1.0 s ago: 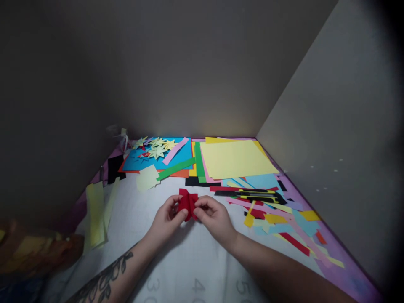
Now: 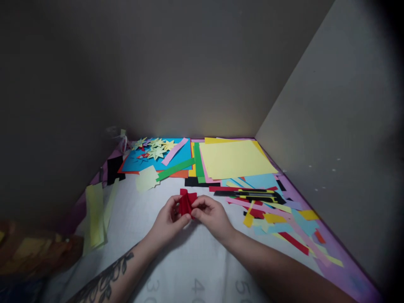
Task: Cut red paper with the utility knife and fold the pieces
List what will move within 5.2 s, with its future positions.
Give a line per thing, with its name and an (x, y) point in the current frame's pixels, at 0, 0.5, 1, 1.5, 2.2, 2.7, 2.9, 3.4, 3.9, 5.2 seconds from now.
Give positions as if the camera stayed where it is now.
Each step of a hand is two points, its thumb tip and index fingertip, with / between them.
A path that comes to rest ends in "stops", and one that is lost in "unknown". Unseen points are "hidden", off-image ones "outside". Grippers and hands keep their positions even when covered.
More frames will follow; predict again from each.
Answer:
black and yellow utility knife: (250, 194) (250, 194) (250, 194) (250, 194) (250, 194) (250, 194) (250, 194) (250, 194) (250, 194) (210, 204)
stack of red paper squares: (188, 204) (188, 204) (188, 203) (192, 210) (200, 239) stops
small bunch of red paper squares: hidden hidden hidden hidden hidden hidden hidden (190, 207) (174, 191) (165, 204)
left hand: (191, 214)/(188, 199) (191, 213)/(187, 199) (187, 209)/(184, 199) (183, 205)/(178, 198) (186, 208)/(185, 203) (180, 206)/(182, 204) (179, 208)/(181, 200) (179, 214)/(183, 215) (168, 200)/(170, 200) (158, 203)/(162, 201)
right hand: (192, 212)/(194, 207) (194, 208)/(195, 205) (196, 208)/(199, 199) (194, 210)/(196, 209) (197, 205)/(198, 203) (196, 208)/(199, 205) (196, 209)/(200, 212) (202, 199)/(207, 202) (200, 200)/(201, 203) (211, 204)/(202, 196)

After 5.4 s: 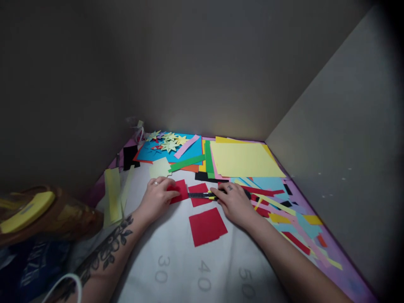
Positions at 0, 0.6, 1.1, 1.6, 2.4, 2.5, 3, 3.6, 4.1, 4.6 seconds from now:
black and yellow utility knife: (218, 195) (216, 195) (217, 199) (215, 201) (201, 209) (215, 196) (263, 192) stops
left hand: (172, 193)/(180, 196) (178, 194)/(183, 194) (178, 191)/(182, 194) (176, 190)/(182, 193) (176, 191)/(182, 192) (173, 189)/(181, 188) (171, 193)/(169, 193) (188, 200)/(192, 197) (193, 206)/(198, 205) (184, 192)/(184, 194)
right hand: (221, 198)/(211, 189) (221, 197)/(208, 189) (222, 203)/(208, 193) (218, 206)/(205, 195) (212, 209)/(198, 200) (224, 200)/(213, 190) (236, 193)/(230, 186) (214, 201)/(210, 189) (207, 206)/(198, 195) (203, 214)/(193, 204)

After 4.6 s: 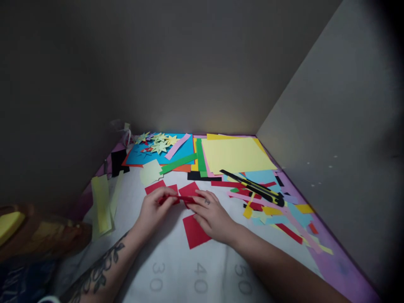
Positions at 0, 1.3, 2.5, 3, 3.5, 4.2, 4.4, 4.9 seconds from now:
stack of red paper squares: (196, 231) (202, 230) (199, 215) (198, 207) (195, 204) (197, 211) (200, 218) (205, 207)
small bunch of red paper squares: (158, 189) (158, 189) (158, 189) (158, 189) (156, 192) (157, 211) (160, 219) (168, 228)
single red paper square: (189, 192) (189, 192) (189, 192) (189, 192) (189, 192) (170, 211) (172, 219) (180, 234)
left hand: (174, 196)/(175, 197) (190, 240)/(195, 221) (192, 214)/(187, 207) (184, 202)/(180, 194) (172, 196)/(172, 190) (162, 212)/(160, 198) (166, 218)/(168, 207) (172, 225)/(175, 215)
right hand: (196, 215)/(186, 206) (214, 228)/(204, 215) (206, 208)/(210, 201) (209, 201)/(213, 194) (201, 203)/(202, 187) (192, 213)/(186, 194) (198, 214)/(197, 209) (208, 202)/(206, 196)

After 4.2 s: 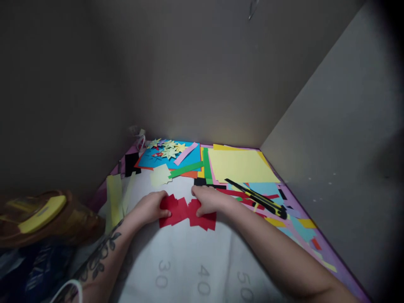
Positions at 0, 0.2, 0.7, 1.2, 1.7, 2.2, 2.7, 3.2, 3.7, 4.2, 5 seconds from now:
stack of red paper squares: (202, 215) (206, 222) (210, 210) (211, 209) (211, 208) (213, 206) (195, 215) (193, 194) (149, 188) stops
small bunch of red paper squares: (168, 210) (173, 215) (178, 223) (185, 239) (186, 251) (193, 259) hidden hidden hidden hidden hidden
single red paper square: (180, 210) (182, 217) (188, 232) (192, 253) (194, 274) (190, 286) (191, 282) (191, 288) (179, 203) (189, 202) (195, 199)
left hand: (169, 213)/(168, 200) (174, 218)/(176, 208) (180, 225)/(182, 217) (182, 244)/(188, 235) (183, 254)/(193, 243) (189, 261)/(199, 260) (191, 203)/(190, 199) (187, 292)/(196, 263) (182, 199)/(179, 205) (185, 199)/(177, 208) (187, 210)/(188, 202)
right hand: (198, 217)/(193, 198) (204, 218)/(203, 213) (214, 205)/(212, 201) (216, 204)/(214, 200) (217, 203)/(215, 199) (220, 201)/(217, 197) (200, 207)/(203, 206) (196, 186)/(201, 179) (200, 182)/(199, 182) (203, 203)/(201, 194) (204, 204)/(206, 205)

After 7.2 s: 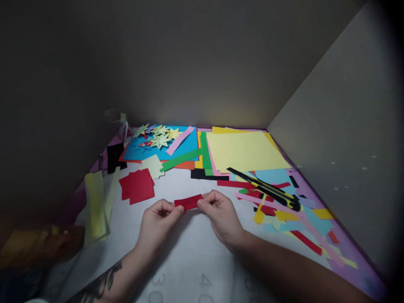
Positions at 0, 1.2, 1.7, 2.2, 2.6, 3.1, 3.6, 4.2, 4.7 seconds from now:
left hand: (183, 206)/(174, 216) (182, 207)/(175, 215) (183, 206)/(174, 215) (183, 205)/(173, 214) (184, 206)/(173, 211) (183, 205)/(171, 208) (186, 211)/(176, 204) (186, 212)/(176, 206) (187, 215)/(179, 209)
right hand: (198, 201)/(205, 205) (198, 202)/(204, 205) (198, 202)/(204, 207) (199, 203)/(204, 208) (200, 201)/(205, 206) (200, 200)/(207, 195) (200, 200)/(207, 194) (199, 199)/(204, 199) (200, 200)/(203, 203)

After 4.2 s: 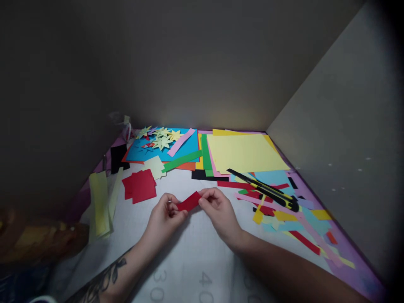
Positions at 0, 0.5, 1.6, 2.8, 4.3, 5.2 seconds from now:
left hand: (187, 211)/(177, 206) (188, 214)/(180, 208) (192, 213)/(181, 203) (189, 209)/(176, 200) (187, 208)/(181, 219) (180, 207)/(179, 212)
right hand: (200, 199)/(204, 199) (200, 199)/(203, 202) (200, 201)/(207, 201) (196, 202)/(205, 195) (204, 194)/(206, 201) (202, 208)/(202, 204)

